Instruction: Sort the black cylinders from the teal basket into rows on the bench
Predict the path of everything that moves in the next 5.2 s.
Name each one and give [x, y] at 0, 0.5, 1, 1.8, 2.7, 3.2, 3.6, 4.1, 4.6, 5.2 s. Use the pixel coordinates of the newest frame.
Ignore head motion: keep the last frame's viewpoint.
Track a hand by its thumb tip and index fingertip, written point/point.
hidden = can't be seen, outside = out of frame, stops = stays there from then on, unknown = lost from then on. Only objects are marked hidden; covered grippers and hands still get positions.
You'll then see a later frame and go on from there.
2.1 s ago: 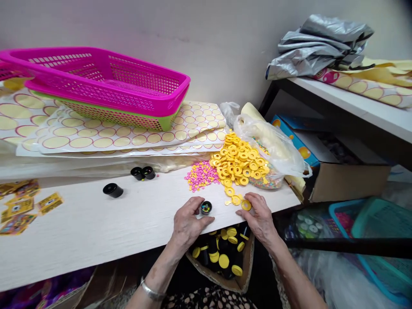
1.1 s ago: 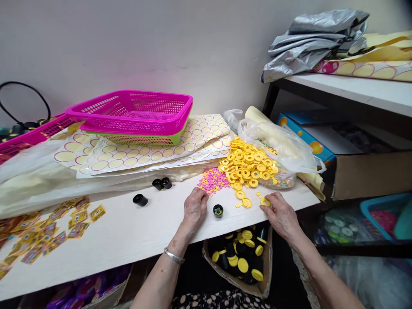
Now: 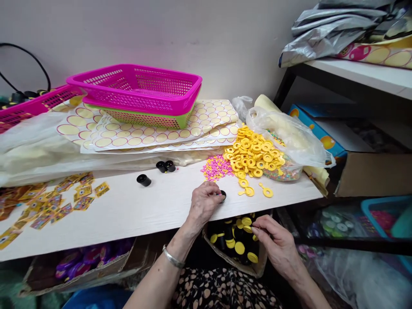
yellow ring lid with tab: [267, 192] [267, 192] [268, 191] [270, 189] [270, 189] [265, 191] [225, 196] [221, 197] stops
left hand: [224, 196]/[223, 196] [224, 195]/[225, 195] [227, 197]/[229, 195] [229, 201]/[230, 196] [228, 194]/[231, 197] [222, 191]/[218, 182] [228, 203]/[225, 195] [222, 203]/[224, 198] [220, 192]/[220, 195] [223, 189]/[221, 195]
right hand: [255, 228]/[251, 231] [256, 223]/[253, 227] [263, 191]/[267, 185] [228, 211]/[229, 194] [226, 201]/[223, 196] [265, 193]/[264, 189] [227, 200]/[225, 193] [222, 200]/[218, 196] [219, 201]/[218, 198] [222, 189]/[220, 195]

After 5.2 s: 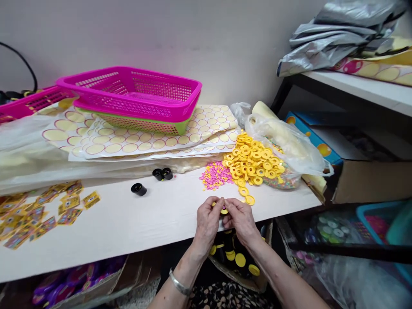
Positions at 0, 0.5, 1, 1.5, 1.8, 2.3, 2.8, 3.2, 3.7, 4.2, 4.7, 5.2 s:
black cylinder: [223, 214] [224, 211] [230, 233] [264, 295] hidden hidden hidden hidden hidden hidden hidden hidden
black cylinder: [138, 189] [138, 189] [138, 189] [138, 189] [138, 189] [138, 189] [138, 189] [138, 189] [177, 199] [214, 205] stops
yellow ring lid with tab: [224, 210] [224, 207] [232, 232] [270, 299] outside outside [254, 290] hidden hidden hidden hidden hidden
tiny pink pin: hidden [224, 206] [230, 228] [262, 286] [277, 308] hidden hidden hidden hidden hidden hidden hidden
left hand: [225, 199]/[223, 205] [225, 197]/[222, 203] [241, 235]/[231, 220] outside/[277, 289] outside/[289, 306] outside [260, 304]/[258, 294] [142, 202]/[125, 198] [183, 203]/[179, 193] [195, 209]/[201, 195] [204, 190]/[205, 195] [212, 203]/[212, 210]
right hand: [224, 200]/[221, 205] [223, 198]/[224, 205] [241, 225]/[237, 218] [266, 273]/[250, 258] outside/[260, 282] outside/[255, 291] [253, 308]/[237, 272] [249, 243]/[252, 235] [255, 235]/[252, 234] [247, 200]/[247, 195] [248, 202]/[248, 195] [230, 218]/[226, 213]

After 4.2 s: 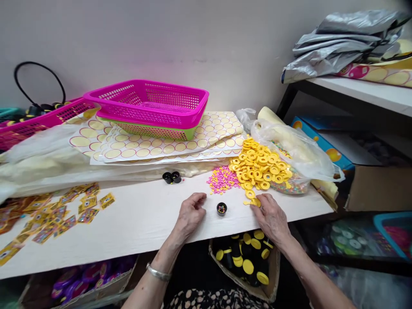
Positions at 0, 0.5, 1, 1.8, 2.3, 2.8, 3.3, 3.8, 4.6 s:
tiny yellow pin: hidden hidden [219, 210] hidden hidden [227, 209] [238, 209] [235, 208] [230, 206]
left hand: [203, 212]/[209, 198] [211, 193]/[212, 198] [219, 206]/[219, 213] [224, 214]/[224, 208] [221, 215]/[224, 212] [226, 213]/[224, 211] [227, 213]/[224, 209] [227, 213]/[223, 208] [227, 214]/[224, 212]
right hand: [254, 204]/[254, 199] [255, 206]/[254, 199] [237, 221]/[233, 216] [228, 207]/[222, 211] [225, 208]/[222, 214] [231, 208]/[229, 211] [243, 210]/[238, 209] [239, 208]/[237, 214] [231, 205]/[229, 208]

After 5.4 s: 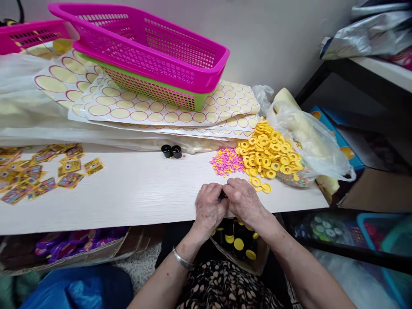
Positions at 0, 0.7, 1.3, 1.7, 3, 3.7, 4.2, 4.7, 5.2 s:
black cylinder: [223, 194] [224, 191] [230, 195] [230, 195] [228, 195] [228, 196] [230, 194] [232, 193] [263, 240]
yellow ring lid with tab: [266, 188] [269, 190] [293, 199] [275, 217] [231, 192] [237, 186] [240, 188] [249, 192] [301, 260]
tiny yellow pin: [229, 191] [224, 190] [230, 194] [230, 194] hidden hidden hidden [235, 191] [266, 237]
left hand: [224, 196]/[226, 195] [226, 197]/[224, 186] [259, 215]/[261, 211] [273, 212]/[273, 211] [226, 186]/[230, 191] [231, 183]/[228, 190] [231, 183]/[224, 193] [230, 192]/[230, 190] [273, 253]/[271, 232]
right hand: [230, 192]/[224, 196] [266, 192]/[267, 189] [285, 198]/[279, 183] [269, 216]/[259, 203] [224, 196]/[221, 189] [229, 182]/[226, 187] [225, 194]/[225, 190] [231, 194]/[230, 189] [277, 269]/[268, 223]

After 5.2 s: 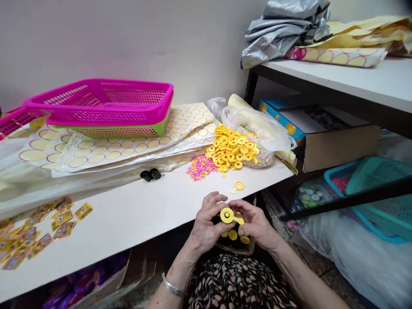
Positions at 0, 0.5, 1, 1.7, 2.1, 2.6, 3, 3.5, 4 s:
black cylinder: [145, 176] [145, 176] [145, 176] [145, 176] [145, 176] [141, 181] [160, 188] [200, 193] [200, 193]
yellow ring lid with tab: [227, 215] [249, 238] [246, 241] [239, 222] hidden hidden hidden hidden hidden
yellow ring lid with tab: [239, 185] [239, 185] [239, 185] [239, 185] [239, 185] [239, 185] [238, 188] [232, 187] [224, 198]
left hand: [236, 226]/[233, 211] [246, 239]/[256, 235] [247, 247]/[255, 243] [183, 200]/[180, 195] [151, 191]/[142, 186] [146, 182]/[142, 177] [162, 192]/[162, 184] [202, 198]/[201, 187] [215, 211]/[211, 200]
right hand: [237, 235]/[230, 205] [248, 258]/[233, 226] [243, 250]/[233, 235] [235, 222]/[235, 210] [233, 227]/[229, 214] [232, 227]/[228, 217] [238, 193]/[239, 184] [231, 192]/[229, 183] [228, 196]/[223, 202]

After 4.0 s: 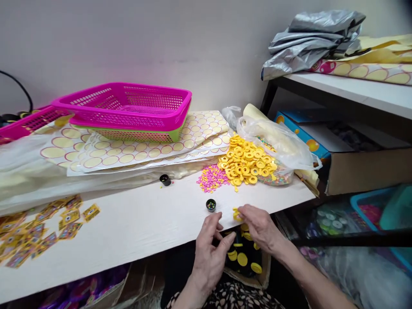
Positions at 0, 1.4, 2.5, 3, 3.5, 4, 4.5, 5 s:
yellow ring lid with tab: [238, 215] [192, 218] [189, 218] [211, 231] [212, 218] [210, 205] stops
left hand: [229, 233]/[225, 218] [190, 213]/[193, 213] [187, 212]/[188, 211] [207, 227]/[204, 227] [204, 215]/[203, 213] [205, 203]/[206, 207] [210, 197]/[209, 208] [209, 196]/[207, 207]
right hand: [244, 215]/[237, 221] [219, 195]/[218, 199] [210, 205]/[209, 211] [210, 237]/[202, 222] [210, 221]/[205, 214] [209, 210]/[206, 205] [210, 198]/[206, 203] [208, 196]/[208, 202]

